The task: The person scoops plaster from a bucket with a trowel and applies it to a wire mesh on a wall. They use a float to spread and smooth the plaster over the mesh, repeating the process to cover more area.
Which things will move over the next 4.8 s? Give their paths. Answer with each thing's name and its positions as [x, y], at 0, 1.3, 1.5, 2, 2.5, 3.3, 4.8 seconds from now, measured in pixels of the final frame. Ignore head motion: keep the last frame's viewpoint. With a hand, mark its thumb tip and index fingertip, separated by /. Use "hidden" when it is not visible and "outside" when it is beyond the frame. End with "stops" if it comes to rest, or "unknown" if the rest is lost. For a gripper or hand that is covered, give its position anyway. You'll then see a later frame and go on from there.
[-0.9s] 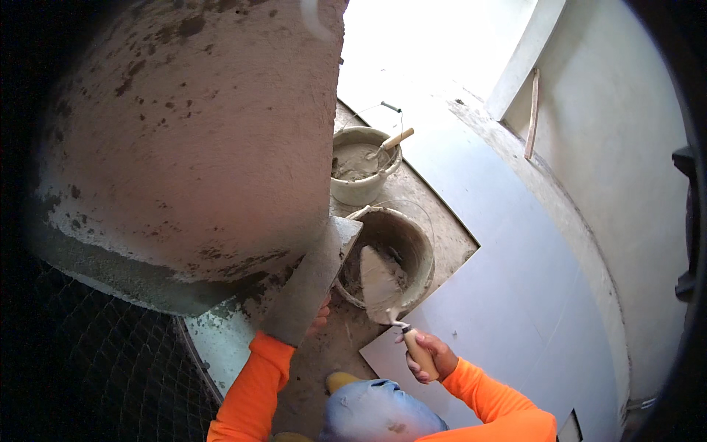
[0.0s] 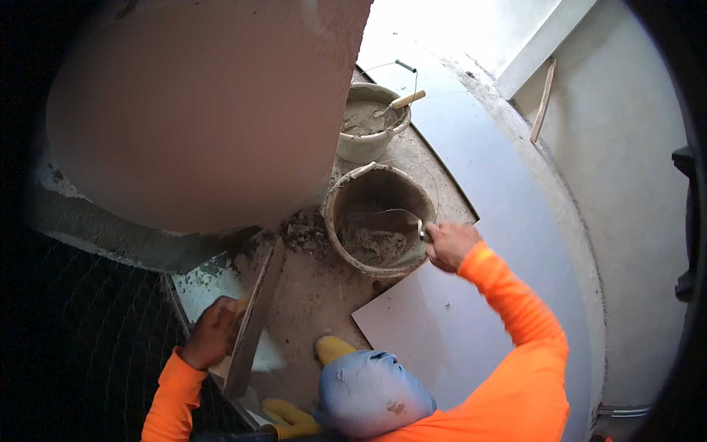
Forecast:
pointed trowel with wooden handle: [398, 224] [408, 237] [422, 238] [394, 234] [305, 279] [283, 323] [264, 255]
long rectangular plastering float: [252, 317] [336, 285] [346, 286] [342, 261] [230, 368] [210, 323] [129, 356]
left hand: [233, 303]/[243, 310] [338, 279]/[330, 259] [353, 270]/[350, 253] [345, 288]/[358, 271] [225, 372]/[220, 354] [216, 339]/[234, 335] [135, 362]/[147, 353]
right hand: [429, 247]/[427, 233] [423, 267]/[426, 262] [433, 271]/[438, 275] [415, 268]/[425, 266] [336, 289]/[345, 282] [314, 320]/[314, 344] [291, 263]/[291, 249]

